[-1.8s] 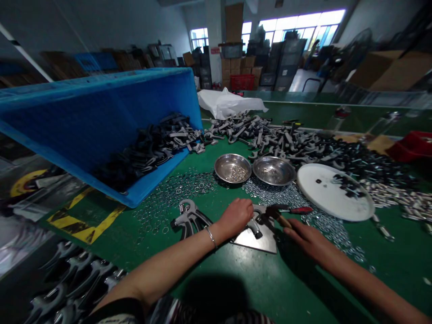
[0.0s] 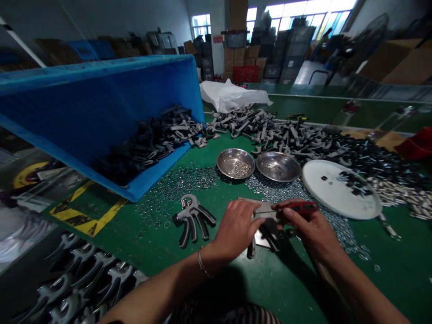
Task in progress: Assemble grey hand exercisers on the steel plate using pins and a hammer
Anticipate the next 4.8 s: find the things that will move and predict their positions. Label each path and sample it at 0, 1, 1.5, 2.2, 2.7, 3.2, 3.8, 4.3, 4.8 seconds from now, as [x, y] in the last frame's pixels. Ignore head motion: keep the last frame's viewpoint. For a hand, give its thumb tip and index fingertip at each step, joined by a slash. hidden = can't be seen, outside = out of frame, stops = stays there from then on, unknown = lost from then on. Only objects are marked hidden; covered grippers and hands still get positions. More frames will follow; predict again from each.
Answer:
grey hand exerciser: [263, 223] [256, 230] [255, 230] [251, 228] [255, 230] [254, 231] [254, 227] stops
red-handled screwdriver: [297, 207] [260, 197] [274, 206] [259, 209] [275, 203] [258, 201] [285, 203] stops
left hand: [265, 225]/[260, 211] [252, 230]/[248, 219] [252, 229]/[247, 220] [252, 229]/[247, 219] [252, 229]/[246, 219] [252, 229]/[247, 219] [245, 201]/[244, 197] [235, 169]/[235, 171] [243, 172]/[244, 174]
right hand: [287, 208]/[283, 205] [256, 200]/[259, 205] [264, 208]/[267, 210] [252, 212]/[257, 211] [269, 204]/[271, 206] [258, 201]/[255, 207] [288, 192]/[293, 193] [241, 171]/[242, 172] [242, 166]/[242, 167]

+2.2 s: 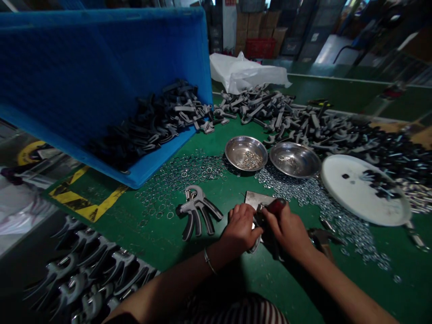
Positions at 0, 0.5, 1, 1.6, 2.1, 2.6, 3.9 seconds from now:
red-handled screwdriver: [273, 208] [293, 203] [275, 201] [303, 204] stops
left hand: [262, 229]/[257, 217] [262, 228]/[256, 217] [262, 228]/[257, 217] [258, 199]/[257, 194] [245, 160]/[244, 162] [256, 165]/[257, 166] [257, 233]/[264, 222]
right hand: [265, 211]/[269, 210] [286, 204]/[287, 207] [275, 201]/[270, 206] [308, 191]/[311, 192] [252, 163]/[252, 163] [254, 157]/[253, 158] [279, 219]/[278, 222]

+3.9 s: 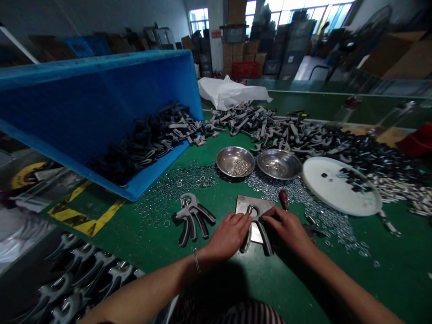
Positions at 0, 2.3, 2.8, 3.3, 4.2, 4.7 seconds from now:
claw hammer with wooden handle: [315, 241] [300, 234] hidden hidden [312, 246] [314, 247]
left hand: [247, 232]/[253, 221] [240, 171]/[242, 170] [242, 169]/[239, 166] [235, 163]/[236, 165] [255, 202]/[256, 202] [254, 204]/[252, 208]
right hand: [265, 216]/[265, 220] [302, 250]/[295, 250] unknown

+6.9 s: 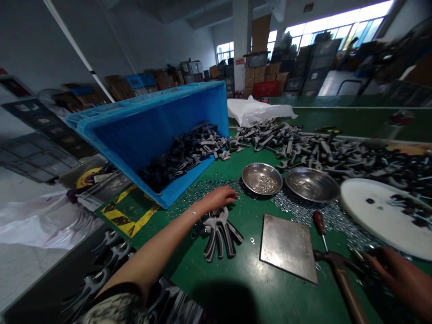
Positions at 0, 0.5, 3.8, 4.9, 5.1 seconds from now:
grey exerciser handle piece: hidden hidden [204, 152] outside outside
steel coil spring: [358, 257] [357, 259] [297, 251] [320, 288] [307, 287]
left hand: [232, 199]/[234, 198] [252, 200]/[253, 201] [208, 157]/[207, 154] outside/[324, 302] [315, 320]/[314, 313]

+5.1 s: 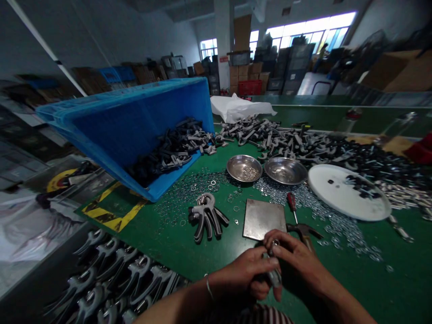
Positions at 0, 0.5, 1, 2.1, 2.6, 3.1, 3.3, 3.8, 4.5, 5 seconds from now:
grey exerciser handle piece: [272, 270] [232, 227] [261, 230] [279, 223] [266, 218] [264, 230] [265, 232] [259, 235] [260, 249] [264, 242]
steel coil spring: [275, 244] [230, 216] [257, 215] [274, 213] [259, 206] [256, 213] [258, 214] [257, 223] [262, 243] [262, 231]
adjustment screw with black knob: hidden hidden hidden [361, 187] [289, 224] [277, 234] [277, 237] [269, 241] [274, 252] [271, 248]
left hand: [277, 263]/[280, 262] [237, 215]/[240, 220] [263, 219]/[263, 221] [286, 214]/[284, 225] [267, 205]/[272, 214] [266, 216]/[269, 222] [268, 219]/[268, 223] [264, 228]/[264, 232] [271, 243]/[271, 244] [274, 237]/[271, 242]
right hand: [272, 238]/[267, 244] [243, 204]/[242, 206] [270, 227]/[269, 233] [356, 191]/[360, 188] [308, 225]/[301, 219] [286, 239]/[283, 233] [280, 249]/[279, 238] [273, 235]/[268, 262] [275, 239]/[272, 270] [276, 251]/[274, 260]

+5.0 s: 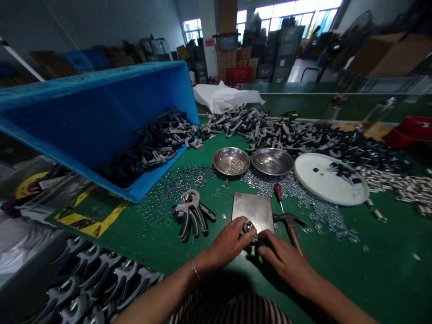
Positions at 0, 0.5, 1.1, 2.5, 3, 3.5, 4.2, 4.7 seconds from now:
claw hammer with wooden handle: [296, 241] [296, 241] [296, 241] [301, 236] [295, 232] [291, 229] [293, 236] [292, 236]
grey exerciser handle piece: [248, 237] [247, 234] [257, 244] [250, 207] [250, 208] stops
steel coil spring: [247, 226] [243, 217] [258, 241] [262, 207] stops
adjustment screw with black knob: [257, 240] [257, 238] hidden hidden [253, 219] stops
left hand: [258, 232]/[255, 236] [250, 222]/[250, 228] [262, 236]/[264, 234] [265, 213]/[261, 208] [272, 164]/[270, 160] unknown
right hand: [259, 246]/[258, 254] [255, 246]/[260, 241] [263, 234]/[261, 249] [285, 236]/[281, 244] unknown

